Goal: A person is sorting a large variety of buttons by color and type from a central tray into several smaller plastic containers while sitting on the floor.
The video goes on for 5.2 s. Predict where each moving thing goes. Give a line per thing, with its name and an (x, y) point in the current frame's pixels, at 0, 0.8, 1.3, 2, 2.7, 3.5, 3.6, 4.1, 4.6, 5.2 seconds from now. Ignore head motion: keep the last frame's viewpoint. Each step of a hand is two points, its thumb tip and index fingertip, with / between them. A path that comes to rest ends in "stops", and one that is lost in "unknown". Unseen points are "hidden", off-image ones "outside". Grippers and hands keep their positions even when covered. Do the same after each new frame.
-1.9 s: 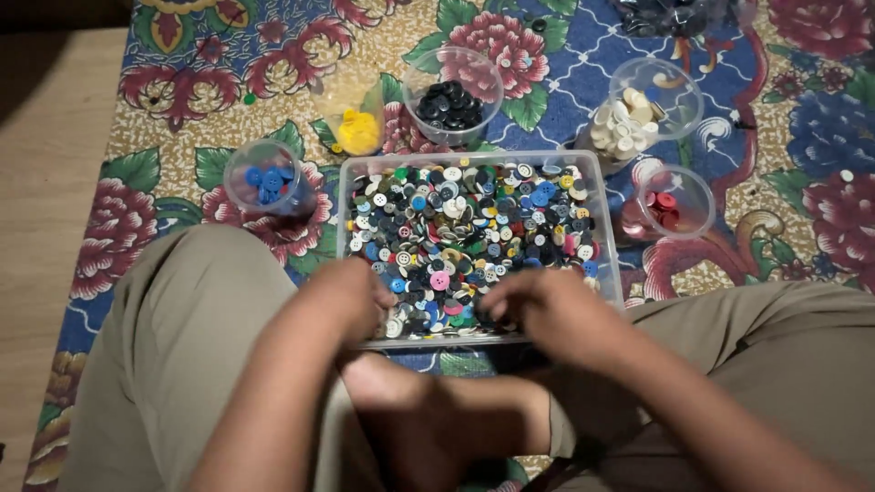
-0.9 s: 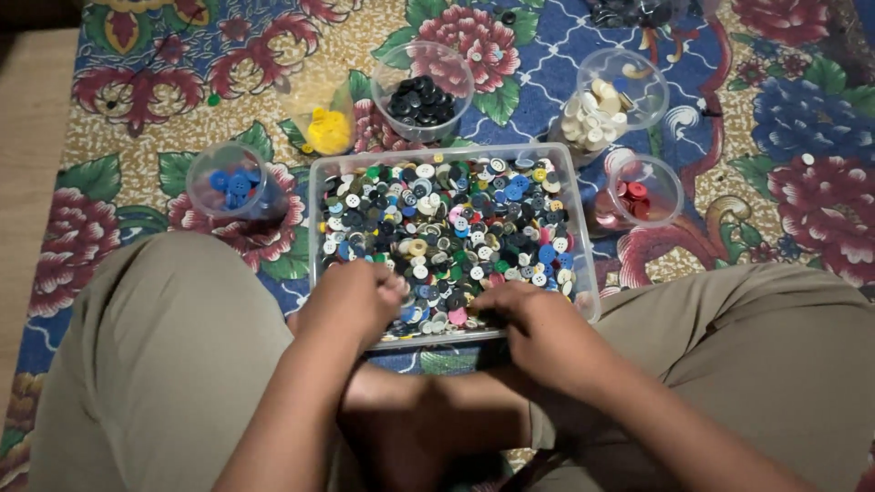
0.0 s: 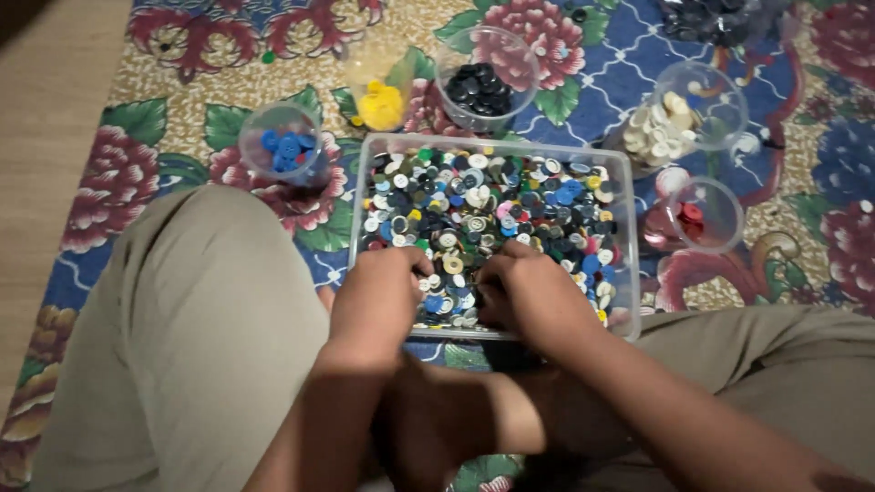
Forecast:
white button with dark green rim: hidden hidden hidden hidden (514, 297) (541, 287) (540, 289) (535, 291) (547, 287) (541, 285)
left hand: (410, 299)/(428, 280) (429, 302)/(428, 285) (425, 281)/(433, 280) (449, 281)/(455, 279) (505, 302)/(507, 294) (474, 178)/(470, 165) (470, 181)/(468, 174) (462, 225)/(465, 219) (461, 228)/(460, 227) (484, 240)/(483, 245)
right hand: (487, 301)/(486, 290) (517, 307)/(509, 303) (511, 315)/(503, 312) (509, 313)/(502, 310) (529, 305)/(516, 302) (546, 288)/(538, 275) (544, 290)/(536, 277) (542, 293)/(531, 277) (556, 286)/(543, 275) (548, 285)/(540, 274)

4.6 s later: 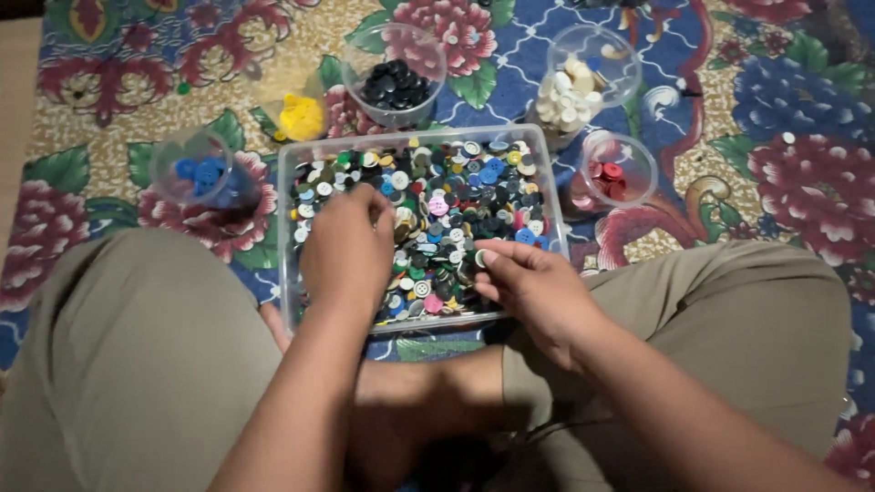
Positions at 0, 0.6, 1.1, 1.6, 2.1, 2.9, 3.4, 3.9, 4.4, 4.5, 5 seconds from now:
white button with dark green rim: (483, 258) (476, 258) (471, 255) (465, 228) hidden hidden hidden hidden hidden hidden hidden
left hand: (385, 218)/(386, 216) (405, 224)/(408, 229) (457, 263)/(467, 261) (478, 269)/(458, 256) (464, 294)/(447, 266) (378, 286)/(380, 260) (392, 281)/(402, 276) (407, 275)/(400, 239) (366, 250)/(347, 213) (378, 260)/(351, 218) (358, 293)/(326, 225)
right hand: (488, 255)/(480, 248) (479, 256)/(475, 247) (476, 250)/(473, 240) (487, 210)/(466, 218) (572, 137)/(577, 117) (470, 282)/(435, 278) (476, 291)/(427, 285) (499, 265)/(466, 243) (496, 290)/(451, 278) (491, 283)/(449, 267) (470, 277)/(445, 250)

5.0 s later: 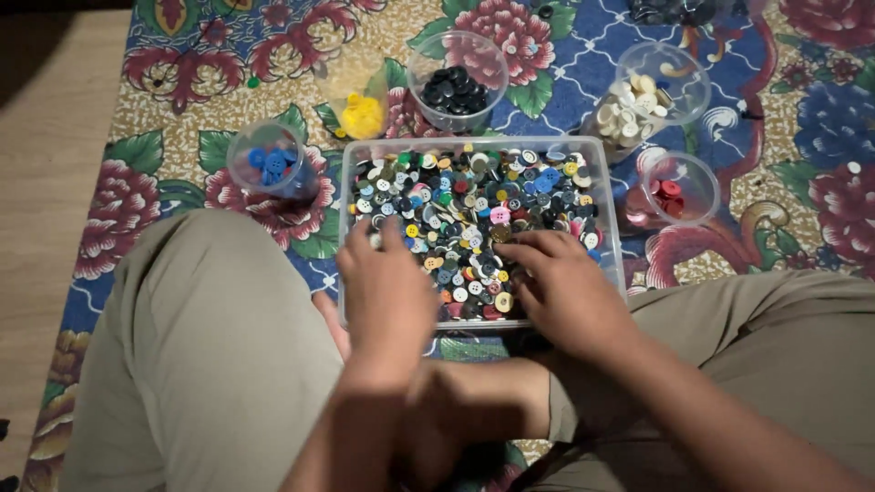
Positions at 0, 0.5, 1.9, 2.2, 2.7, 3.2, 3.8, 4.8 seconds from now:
small yellow button: hidden (406, 233) (658, 156) (538, 220) hidden hidden hidden hidden
left hand: (415, 288)/(390, 220) (409, 247)/(405, 232) (476, 302)/(471, 275) (477, 304)/(475, 278) (480, 302)/(467, 295) (471, 307)/(456, 268) (406, 267)/(399, 239) (458, 282)/(419, 243)
right hand: (523, 283)/(501, 255) (524, 301)/(497, 271) (673, 165)/(645, 163) (550, 223)/(535, 235) (418, 129)/(416, 143) (475, 294)/(473, 262) (570, 276)/(571, 256) (517, 272)/(532, 267)

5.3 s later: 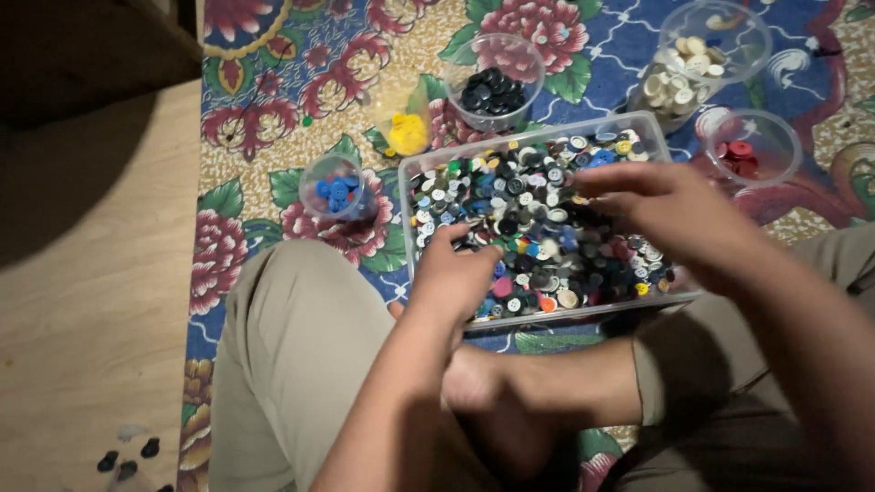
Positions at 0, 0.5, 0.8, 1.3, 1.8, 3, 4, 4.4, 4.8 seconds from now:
round white button: hidden hidden hidden hidden hidden hidden hidden (451, 305) (549, 284)
left hand: (492, 254)/(466, 232) (517, 303)/(515, 275) (505, 306)/(509, 282) (501, 313)/(506, 293) (504, 313)/(510, 292) (533, 304)/(529, 313) (404, 277)/(407, 274) (440, 312)/(442, 301) (522, 297)/(531, 286)
right hand: (604, 202)/(577, 181) (591, 274)/(581, 261) (570, 259)/(572, 236) (595, 242)/(586, 221) (588, 233)/(593, 236) (546, 288)/(538, 301) (580, 310)/(555, 294) (576, 310)/(554, 298) (560, 288)/(541, 276)

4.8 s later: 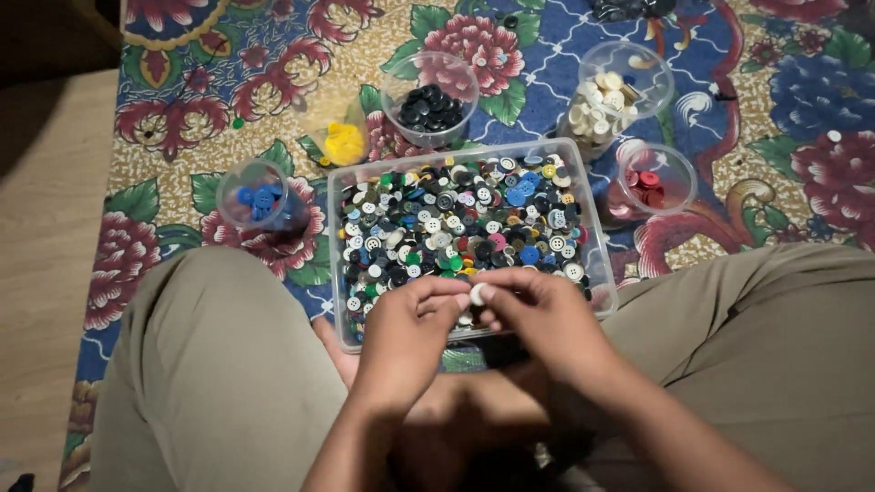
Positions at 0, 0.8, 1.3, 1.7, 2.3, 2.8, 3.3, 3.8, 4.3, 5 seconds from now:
round white button: (480, 294) (507, 256) (505, 261) (510, 247) hidden hidden hidden hidden hidden hidden
white four-hole button: hidden hidden hidden hidden hidden hidden hidden (502, 289) (510, 270) (511, 264)
left hand: (454, 305)/(464, 295) (364, 268)/(364, 262) (365, 267)/(363, 260) (263, 199)/(241, 205) (428, 266)/(424, 258) (425, 295)/(426, 292) (422, 329)/(418, 306) (428, 319)/(440, 307) (450, 325)/(461, 317) (443, 323)/(443, 311)
right hand: (490, 298)/(474, 286) (517, 260)/(510, 259) (516, 256)/(509, 263) (522, 248)/(512, 256) (588, 190)/(597, 169) (506, 289)/(502, 271) (474, 323)/(465, 304) (506, 305)/(499, 295) (514, 267)/(513, 255) (513, 268)/(515, 243)

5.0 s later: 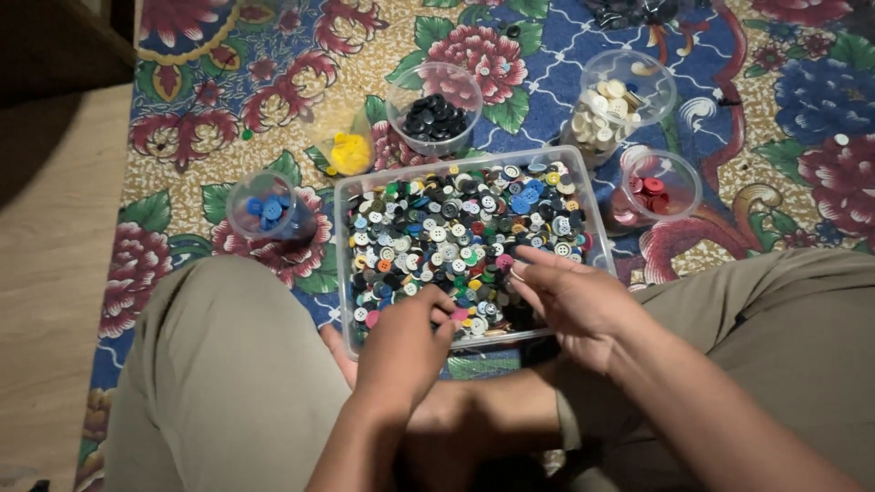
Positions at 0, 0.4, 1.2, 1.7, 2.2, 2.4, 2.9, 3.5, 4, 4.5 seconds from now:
left hand: (451, 329)/(451, 317) (409, 247)/(415, 240) (374, 251)/(378, 246) (359, 243)/(364, 234) (410, 290)/(423, 283) (458, 315)/(469, 314) (374, 305)/(382, 305) (378, 314)/(375, 303) (497, 309)/(482, 293) (522, 268)/(465, 207)
right hand: (522, 275)/(524, 249) (526, 257)/(539, 249) (561, 212)/(565, 201) (532, 273)/(533, 252) (488, 309)/(476, 298) (488, 316)/(472, 309) (490, 312)/(460, 308) (489, 323)/(475, 322) (509, 299)/(491, 289) (528, 288)/(510, 271)

